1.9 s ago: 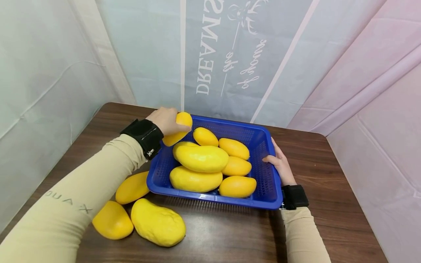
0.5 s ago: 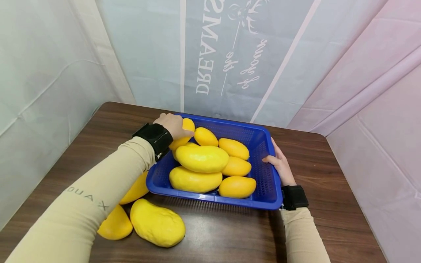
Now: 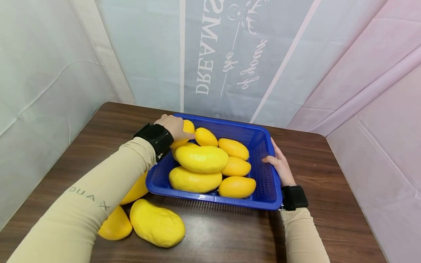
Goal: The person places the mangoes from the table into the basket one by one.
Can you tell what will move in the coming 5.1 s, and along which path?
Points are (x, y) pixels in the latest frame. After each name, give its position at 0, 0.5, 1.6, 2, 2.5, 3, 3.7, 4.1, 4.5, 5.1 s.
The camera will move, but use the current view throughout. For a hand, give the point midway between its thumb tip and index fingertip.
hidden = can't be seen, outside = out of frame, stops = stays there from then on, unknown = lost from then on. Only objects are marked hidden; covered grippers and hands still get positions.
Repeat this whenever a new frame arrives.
large wrinkled yellow mango: (157, 224) (157, 224) (157, 224) (157, 224) (157, 224) (157, 224) (157, 224) (158, 224) (159, 222) (167, 226)
left hand: (189, 132) (189, 132) (178, 136) (176, 151) (183, 180) (186, 226) (178, 241) (176, 239) (176, 236) (184, 238)

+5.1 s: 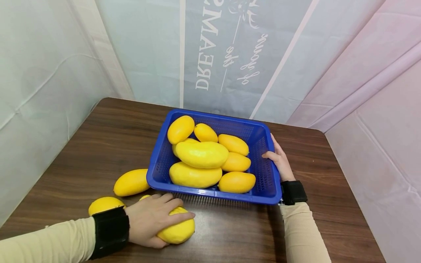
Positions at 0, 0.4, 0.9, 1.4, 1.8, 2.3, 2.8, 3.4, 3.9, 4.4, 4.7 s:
large wrinkled yellow mango: (168, 221) (180, 226) (188, 226) (197, 212) (209, 195) (229, 180) (239, 168) (247, 171) (247, 176) stops
left hand: (185, 232) (198, 238) (207, 241) (215, 226) (231, 210) (248, 194) (263, 177) (270, 181) (269, 186) stops

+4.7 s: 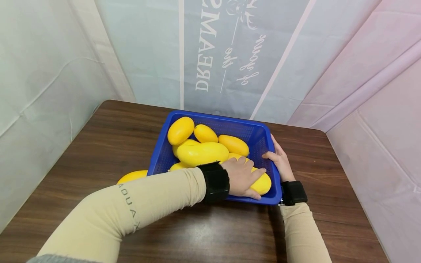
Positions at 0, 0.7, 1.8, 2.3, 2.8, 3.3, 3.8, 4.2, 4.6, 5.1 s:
left hand: (268, 185) (258, 185) (203, 171) (177, 171) (152, 164) (147, 170) (147, 175) (147, 178) (146, 181) (144, 183)

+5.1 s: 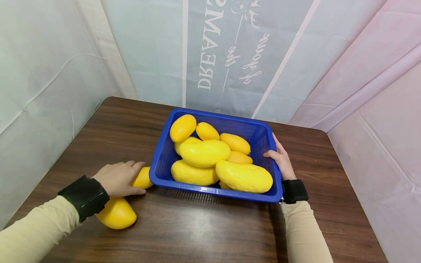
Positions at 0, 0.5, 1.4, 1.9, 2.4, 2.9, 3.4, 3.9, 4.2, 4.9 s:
oval orange-yellow mango: (137, 180) (137, 180) (130, 167) (134, 156) (147, 154) (163, 159) (174, 163) (180, 167) stops
left hand: (146, 180) (145, 181) (135, 168) (138, 156) (150, 156) (167, 160) (175, 166) (182, 169) (184, 170) (185, 170)

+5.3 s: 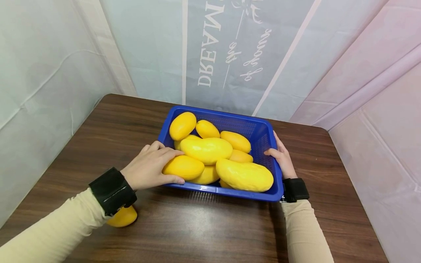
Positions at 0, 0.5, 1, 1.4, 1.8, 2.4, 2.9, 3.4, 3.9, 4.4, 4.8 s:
plump orange-yellow mango: (122, 216) (122, 216) (122, 216) (122, 216) (122, 216) (122, 216) (122, 216) (113, 209) (118, 210) (125, 208) (135, 207)
left hand: (186, 169) (185, 168) (179, 167) (168, 169) (155, 173) (142, 200) (135, 217) (125, 221) (125, 216) (139, 215) (156, 212)

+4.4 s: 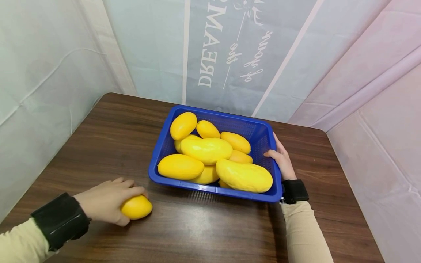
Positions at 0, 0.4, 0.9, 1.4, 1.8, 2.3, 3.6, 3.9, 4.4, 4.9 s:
plump orange-yellow mango: (132, 205) (146, 203) (160, 203) (170, 199) (185, 189) (201, 175) (239, 152) (244, 148) (248, 150) (251, 152)
left hand: (139, 214) (157, 211) (166, 211) (175, 203) (190, 193) (205, 178) (245, 153) (251, 151) (255, 151) (255, 153)

